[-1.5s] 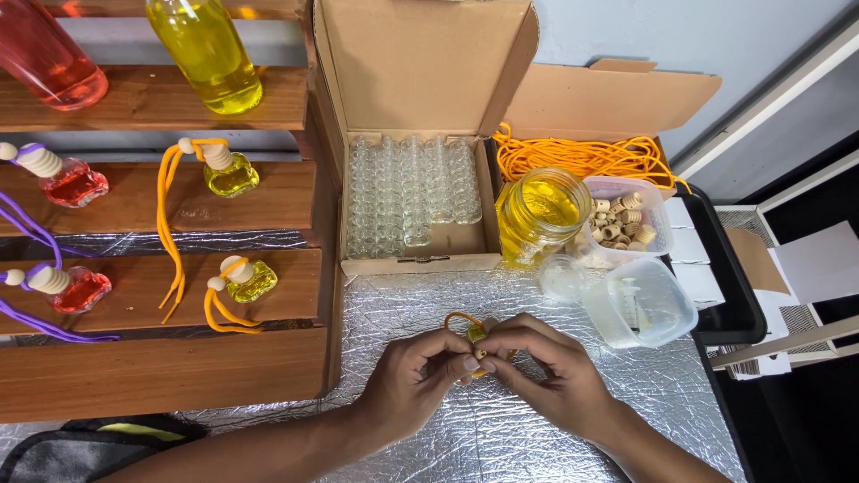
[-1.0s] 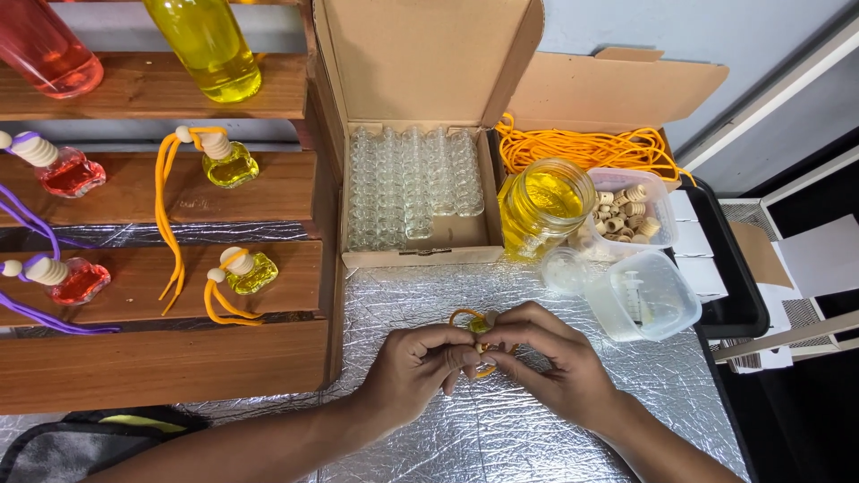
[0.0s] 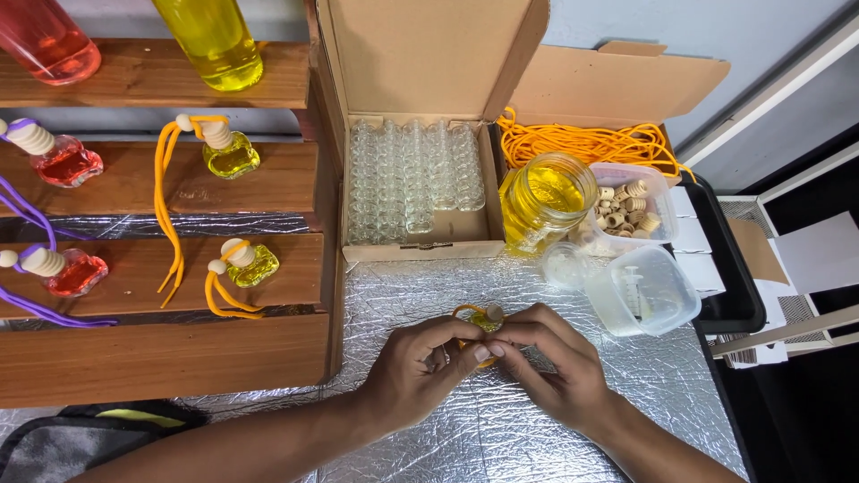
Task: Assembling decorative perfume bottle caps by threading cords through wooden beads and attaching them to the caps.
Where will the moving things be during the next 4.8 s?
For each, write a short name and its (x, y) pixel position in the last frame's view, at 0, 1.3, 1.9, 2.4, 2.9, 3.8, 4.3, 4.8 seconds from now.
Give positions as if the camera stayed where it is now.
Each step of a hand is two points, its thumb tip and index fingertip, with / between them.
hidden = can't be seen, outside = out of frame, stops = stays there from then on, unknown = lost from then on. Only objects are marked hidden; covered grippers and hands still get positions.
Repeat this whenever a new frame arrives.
orange cord: (467, 310) (466, 311) (514, 343) (583, 350) (472, 388) (427, 402) (416, 409) (411, 422)
left hand: (482, 356)/(489, 347) (487, 362)/(491, 349) (493, 364)/(494, 343) (486, 344)/(492, 323) (480, 340)/(491, 315) (470, 327)/(473, 343) (466, 330)/(470, 349) (483, 339)/(484, 349)
right hand: (493, 353)/(489, 335) (494, 355)/(495, 338) (544, 345)/(545, 331) (702, 371)/(695, 356) (543, 352)/(523, 343) (500, 336)/(489, 323) (503, 337)/(488, 329) (507, 341)/(495, 339)

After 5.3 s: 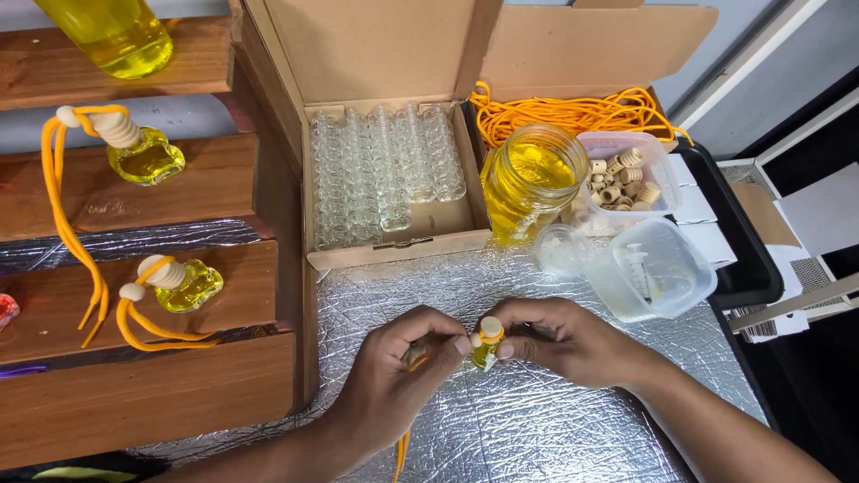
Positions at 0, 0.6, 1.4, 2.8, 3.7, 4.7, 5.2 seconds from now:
small yellow perfume bottle with wooden cap: (487, 342) (477, 330) (476, 340) (473, 325) (472, 329) (478, 322) (476, 322)
orange cord: (404, 443) (409, 447) (430, 356) (395, 448) (404, 352) (402, 404) (413, 396)
small round wooden bead: (475, 339) (465, 328) (461, 339) (461, 325) hidden (463, 324) (459, 323)
left hand: (467, 348)/(473, 353) (458, 342)/(465, 345) (462, 354)/(463, 345) (455, 339)/(458, 343) (453, 343)/(454, 322) (453, 333)/(458, 326) (444, 327)/(454, 321)
right hand: (497, 351)/(479, 344) (486, 345)/(466, 329) (486, 353)/(465, 341) (480, 344)/(463, 325) (479, 349)/(463, 325) (486, 338)/(472, 317) (481, 340)/(466, 319)

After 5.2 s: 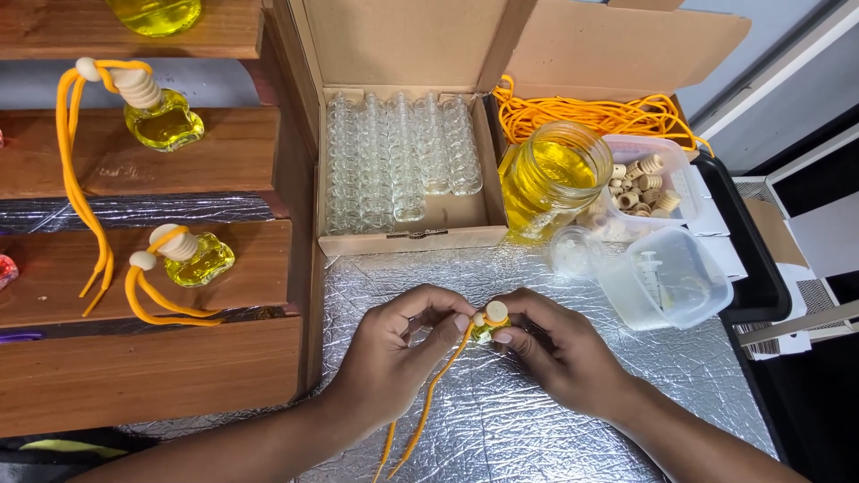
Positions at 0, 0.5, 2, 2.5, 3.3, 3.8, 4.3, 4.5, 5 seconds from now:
small yellow perfume bottle with wooden cap: (493, 321) (491, 324) (483, 327) (481, 315) (494, 294) (495, 295) (482, 290) (476, 284) (464, 267)
orange cord: (428, 392) (412, 420) (400, 446) (417, 414) (412, 282) (407, 259) (397, 258) (394, 257) (387, 257)
small round wooden bead: (479, 319) (476, 323) (472, 326) (471, 310) (487, 288) (489, 286) (472, 281) (465, 279) (453, 263)
left hand: (463, 323)/(474, 318) (471, 330)/(472, 337) (470, 337)/(464, 344) (455, 320)/(463, 320) (450, 356)/(459, 354) (456, 341)/(439, 300) (468, 357)/(461, 288) (469, 358)/(457, 287) (470, 353)/(445, 274)
right hand: (498, 339)/(483, 317) (500, 344)/(485, 316) (496, 348)/(481, 320) (490, 336)/(481, 306) (499, 318)/(502, 289) (500, 317)/(514, 290) (496, 315)/(498, 289) (491, 321)/(491, 283) (484, 338)/(478, 264)

